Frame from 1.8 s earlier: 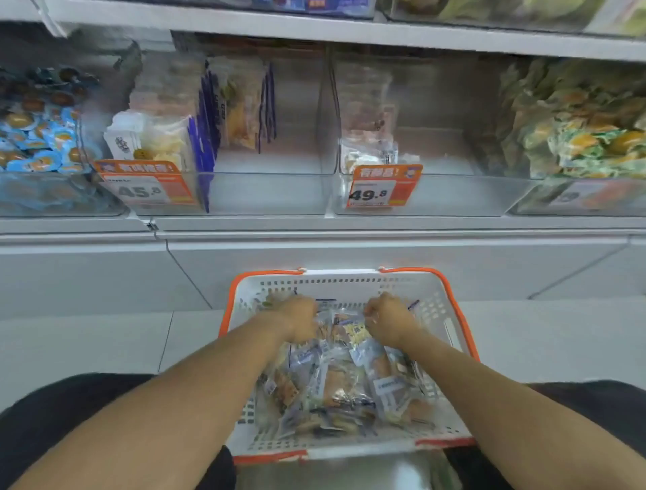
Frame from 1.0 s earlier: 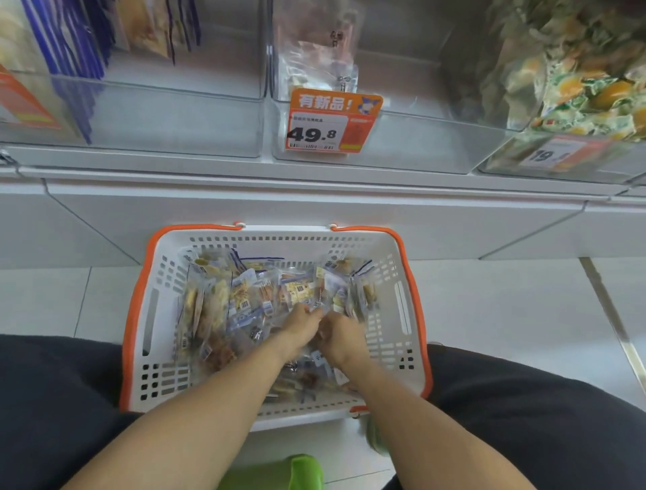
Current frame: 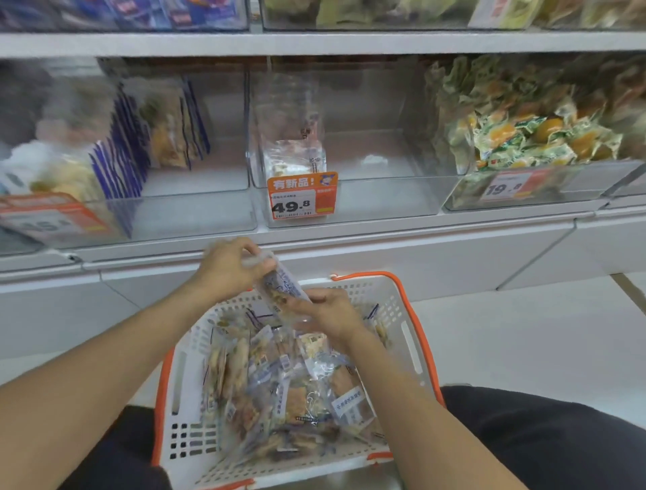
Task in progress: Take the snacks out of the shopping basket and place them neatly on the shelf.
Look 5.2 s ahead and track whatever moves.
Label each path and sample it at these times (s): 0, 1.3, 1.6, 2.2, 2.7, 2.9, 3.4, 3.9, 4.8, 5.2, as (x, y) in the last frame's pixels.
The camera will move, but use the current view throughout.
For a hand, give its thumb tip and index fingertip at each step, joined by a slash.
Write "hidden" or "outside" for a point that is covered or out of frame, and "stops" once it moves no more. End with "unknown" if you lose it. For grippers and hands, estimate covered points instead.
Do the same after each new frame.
purple-edged fish snack packet: (283, 286) (166, 131) (166, 129) (165, 135) stops
clear packet with orange-brown snack: hidden hidden hidden hidden hidden hidden (336, 330) (258, 326) (325, 112) (301, 163)
left hand: (273, 259)/(261, 261) (147, 202)/(146, 201) (147, 200)/(149, 197) (167, 204)/(176, 193) (308, 372)/(307, 344) (324, 356)/(317, 340) (321, 336)/(323, 353) (264, 288)/(264, 285) (258, 196)/(250, 162) (277, 201)/(255, 163)
right hand: (287, 303)/(285, 299) (187, 135)/(192, 126) (192, 143)/(200, 133) (183, 140)/(175, 136) (332, 378)/(335, 329) (337, 373)/(344, 340) (342, 349)/(339, 345) (286, 323)/(276, 307) (350, 136)/(357, 126) (327, 194)/(332, 187)

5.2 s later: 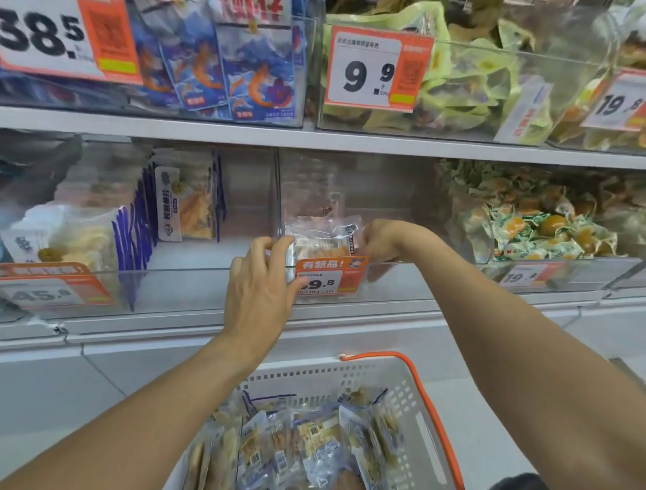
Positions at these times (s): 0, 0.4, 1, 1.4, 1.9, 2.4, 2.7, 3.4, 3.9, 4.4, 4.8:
purple-edged fish snack packet: hidden hidden hidden (373, 470) (359, 444) (364, 439) (346, 416) (287, 358) (212, 257) (176, 210) (184, 205)
orange new-product sign: (331, 266) (331, 266) (331, 266) (357, 283) (357, 259) stops
left hand: (302, 281)/(285, 242) (300, 276)/(285, 256) (302, 275)/(285, 259) (332, 311)/(335, 277) (344, 482)/(349, 482) (368, 449)/(352, 451) (340, 431)/(328, 416) (264, 349)/(260, 314) (173, 267)/(152, 244) (160, 277)/(114, 217) (156, 274)/(114, 220)
right hand: (350, 274)/(354, 267) (329, 261)/(347, 249) (333, 262)/(344, 248) (388, 272)/(390, 276) outside/(374, 475) (377, 445)/(376, 437) (371, 406)/(356, 418) (304, 380)/(304, 359) (239, 275)/(259, 256) (195, 203)/(212, 202) (183, 201)/(227, 179)

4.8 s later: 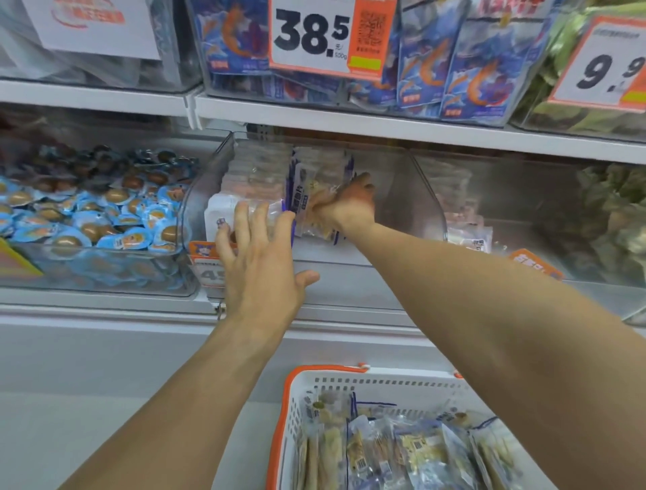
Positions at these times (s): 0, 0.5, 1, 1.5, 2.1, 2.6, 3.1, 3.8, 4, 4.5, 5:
clear packet with orange-brown snack: outside outside hidden hidden outside (484, 432) outside (462, 244) (461, 242) (477, 239) (477, 239)
purple-edged fish snack packet: hidden hidden hidden hidden hidden hidden hidden hidden (517, 470) (517, 470) (474, 465)
orange new-product sign: (535, 265) (535, 265) (535, 265) (535, 265) (535, 265) (535, 265) (537, 286) (516, 276) (516, 276) (557, 298) (557, 298)
left hand: (317, 267)/(287, 212) (355, 281)/(365, 250) outside outside outside (458, 418)/(449, 394) (524, 286)/(521, 252) (463, 282)/(490, 264) (451, 278)/(478, 277) (533, 278)/(541, 262) outside/(439, 464)
right hand: (318, 198)/(357, 180) (386, 221)/(386, 209) outside outside outside (495, 457)/(497, 439) outside (495, 268)/(495, 276) (498, 275)/(498, 283) (644, 212)/(639, 224) outside/(466, 471)

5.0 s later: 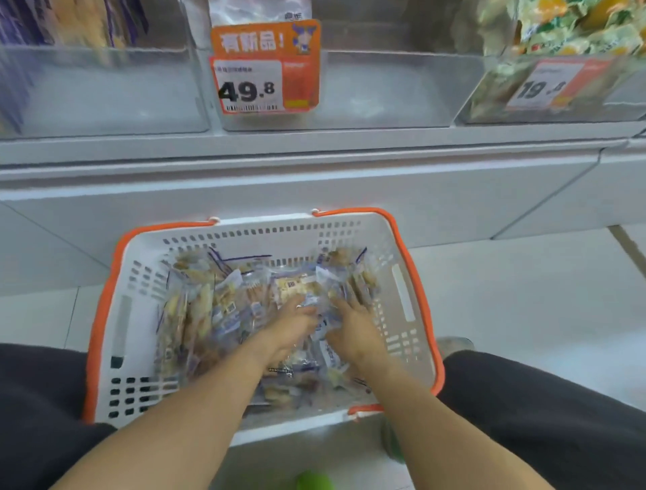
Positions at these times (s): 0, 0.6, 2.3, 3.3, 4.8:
purple-edged fish snack packet: (335, 290) (319, 287) outside (49, 1) (64, 8)
purple-edged fish snack packet: (295, 289) (295, 289) hidden hidden (282, 309)
left hand: (316, 324)/(307, 296) (303, 302)/(286, 281) (39, 100)/outside (4, 77)/outside (253, 342)/(263, 320)
right hand: (331, 332)/(332, 297) (326, 282)/(320, 282) outside (60, 10)/(108, 7) (271, 352)/(286, 312)

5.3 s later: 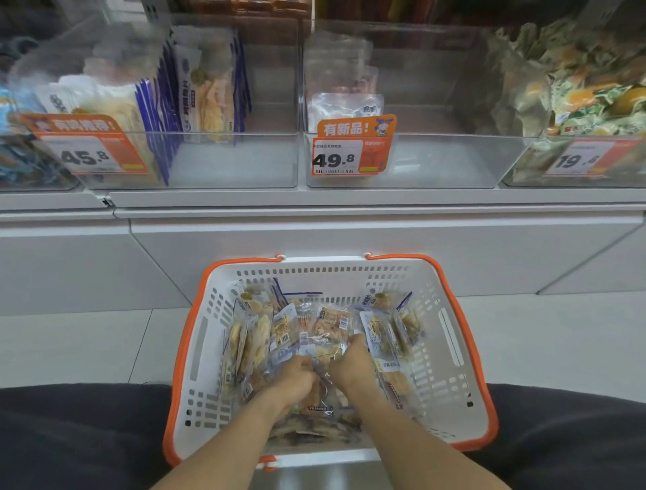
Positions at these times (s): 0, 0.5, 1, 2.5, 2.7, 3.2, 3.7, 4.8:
purple-edged fish snack packet: (325, 354) (314, 282) (298, 227) (208, 108) (209, 118) stops
clear packet with orange-brown snack: hidden (319, 387) (319, 387) (319, 387) (319, 387) (319, 387) (319, 387) (400, 127)
left hand: (314, 377)/(319, 366) (307, 288)/(308, 285) (287, 241)/(279, 223) (217, 180)/(157, 140) (202, 189)/(170, 157) (329, 364)/(327, 325) (320, 338)/(331, 311) (344, 134)/(359, 143)
right hand: (321, 364)/(346, 346) (342, 298)/(317, 288) (313, 245)/(318, 218) (205, 128)/(225, 105) (215, 74)/(221, 59) (371, 363)/(382, 319) (365, 371)/(368, 349) (406, 165)/(425, 164)

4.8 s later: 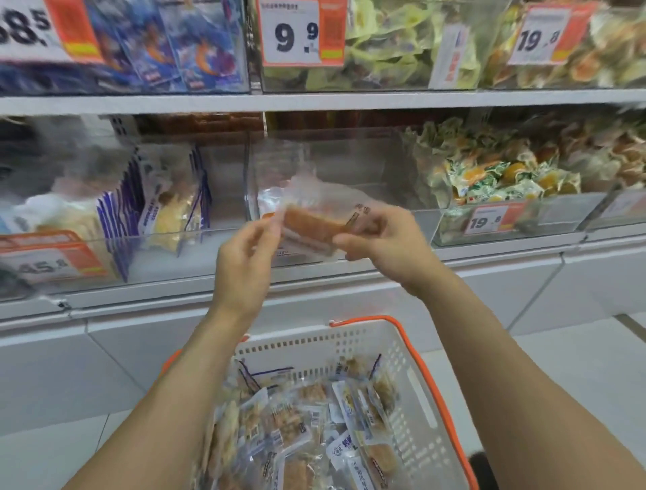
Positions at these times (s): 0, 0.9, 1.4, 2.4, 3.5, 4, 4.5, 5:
clear packet with orange-brown snack: (318, 220) (289, 201) (288, 197) (288, 197) (288, 197) (288, 197) hidden hidden
clear packet with orange-brown snack: hidden hidden hidden (329, 448) (301, 240) (298, 147) (294, 201) (287, 200)
left hand: (279, 225)/(293, 230) (288, 228)/(245, 170) (337, 395)/(341, 384) (314, 444)/(317, 447) (279, 213)/(283, 209) (288, 233)/(244, 177) (290, 227)/(243, 179) (297, 235)/(246, 179)
right hand: (336, 243)/(351, 242) (324, 216)/(326, 227) (359, 328)/(361, 321) (336, 447)/(344, 457) (314, 267)/(306, 250) (319, 151)/(317, 140) (309, 218)/(326, 204) (308, 229)/(306, 216)

